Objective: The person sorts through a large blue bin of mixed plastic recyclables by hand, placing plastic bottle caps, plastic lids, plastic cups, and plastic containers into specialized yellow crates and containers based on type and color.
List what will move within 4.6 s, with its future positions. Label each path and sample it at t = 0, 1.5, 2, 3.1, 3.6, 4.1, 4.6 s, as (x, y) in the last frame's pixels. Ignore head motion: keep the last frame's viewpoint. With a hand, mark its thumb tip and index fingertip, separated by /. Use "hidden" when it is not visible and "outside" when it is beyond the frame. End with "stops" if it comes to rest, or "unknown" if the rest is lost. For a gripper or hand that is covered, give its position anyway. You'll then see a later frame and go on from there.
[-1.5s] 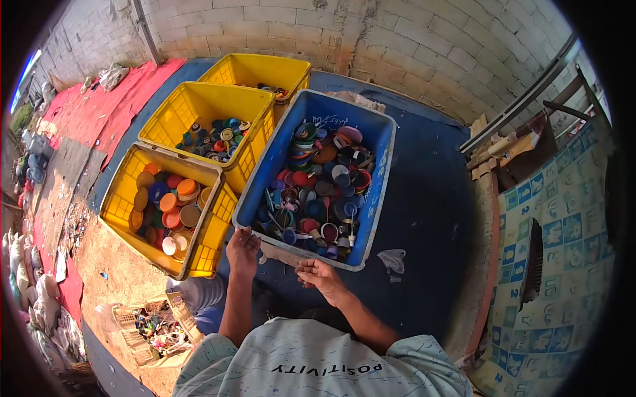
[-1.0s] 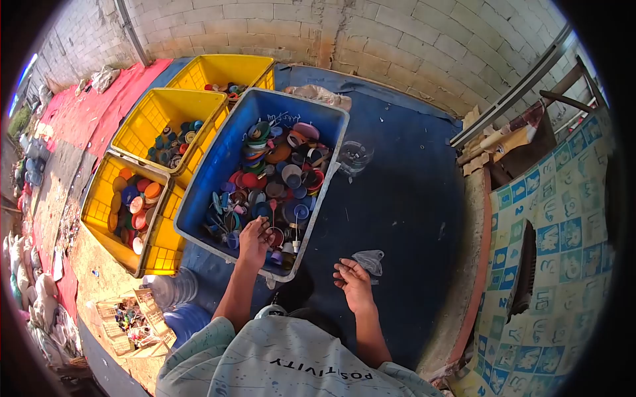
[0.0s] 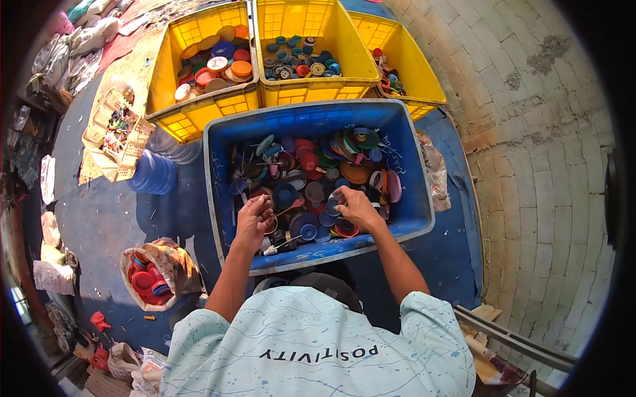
translucent blue cap: (336, 204) (361, 193) (352, 187) hidden hidden hidden hidden
left hand: (262, 198)/(265, 197) (325, 218)/(320, 200) (322, 209)/(316, 203) (254, 152)/(258, 160) (260, 219)/(261, 220) (244, 225)/(245, 227) (250, 199)/(236, 205)
right hand: (338, 207)/(338, 194) (370, 181)/(371, 176) (365, 179)/(364, 176) (351, 144)/(349, 144) (276, 192)/(276, 194) (247, 194)/(248, 196) (278, 199)/(277, 199)

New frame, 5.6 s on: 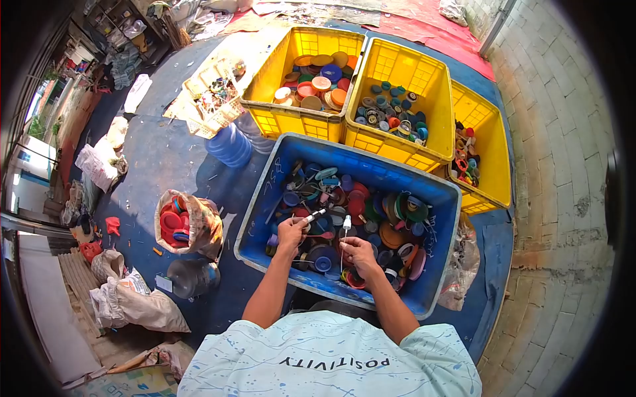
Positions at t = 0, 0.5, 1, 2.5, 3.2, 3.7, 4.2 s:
white pump head with long tube: (347, 224) (371, 242) (315, 244) (197, 125) (190, 69) hidden hidden
black and white pump head: (312, 217) (334, 236) (282, 259) (176, 152) (187, 84) hidden hidden
left hand: (306, 218)/(306, 220) (336, 242)/(334, 240) (275, 276)/(279, 271) (169, 152)/(170, 153) (178, 80)/(180, 81) (192, 103)/(193, 107) (213, 100)/(215, 104)
right hand: (342, 244)/(341, 242) (366, 261)/(364, 258) (314, 270)/(313, 265) (191, 137)/(193, 137) (187, 76)/(189, 78) (198, 110)/(206, 111) (206, 131)/(217, 130)

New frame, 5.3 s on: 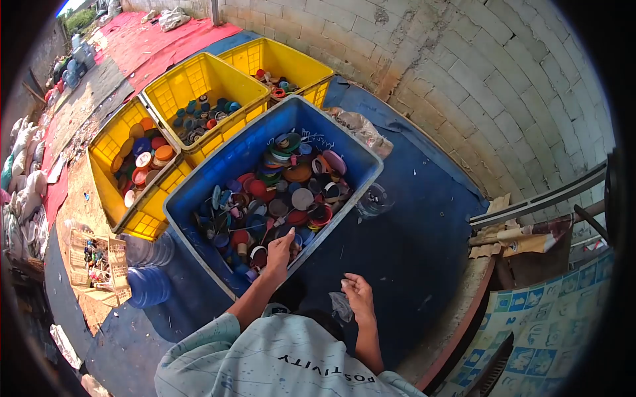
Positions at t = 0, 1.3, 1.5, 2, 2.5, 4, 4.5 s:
pink pump head with tube: hidden hidden hidden (301, 167) (312, 165) (260, 384) (214, 382)
left hand: (292, 230)/(295, 247) (271, 236)/(281, 234) (270, 232)/(276, 231) (282, 222)/(275, 213) (286, 223)/(279, 221) outside outside
right hand: (343, 283)/(345, 276) (289, 152)/(293, 153) (290, 158)/(293, 157) (304, 168)/(302, 172) (314, 167)/(311, 170) (264, 385)/(264, 384) (218, 384)/(219, 383)

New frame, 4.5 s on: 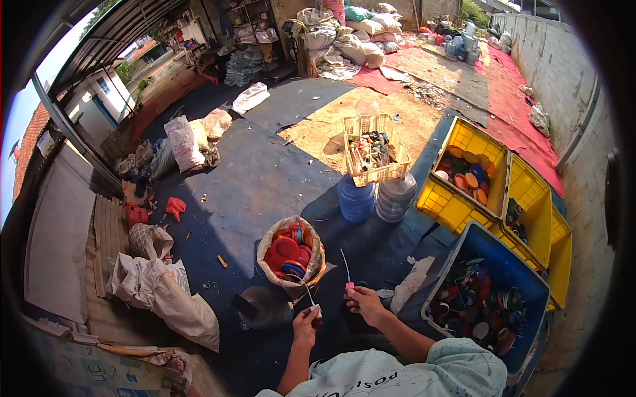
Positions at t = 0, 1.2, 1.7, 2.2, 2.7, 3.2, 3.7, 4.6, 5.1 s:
pink pump head with tube: (350, 287) (388, 178) (372, 139) hidden hidden hidden hidden hidden hidden
small white pump head with tube: (316, 310) (362, 171) (363, 135) hidden hidden hidden hidden hidden hidden
left hand: (317, 309)/(315, 308) (364, 170)/(363, 172) (362, 134)/(362, 139) (369, 155)/(371, 157) (421, 168)/(417, 171) (475, 293)/(469, 295) (486, 325)/(482, 327) (469, 311)/(468, 313) (472, 319)/(470, 320)
right hand: (351, 291)/(347, 290) (386, 179)/(386, 181) (368, 139)/(369, 142) (386, 164)/(388, 168) (422, 207)/(427, 210) (415, 391)/(416, 392) (457, 379)/(459, 378) (495, 307)/(499, 298) (488, 297)/(489, 287)

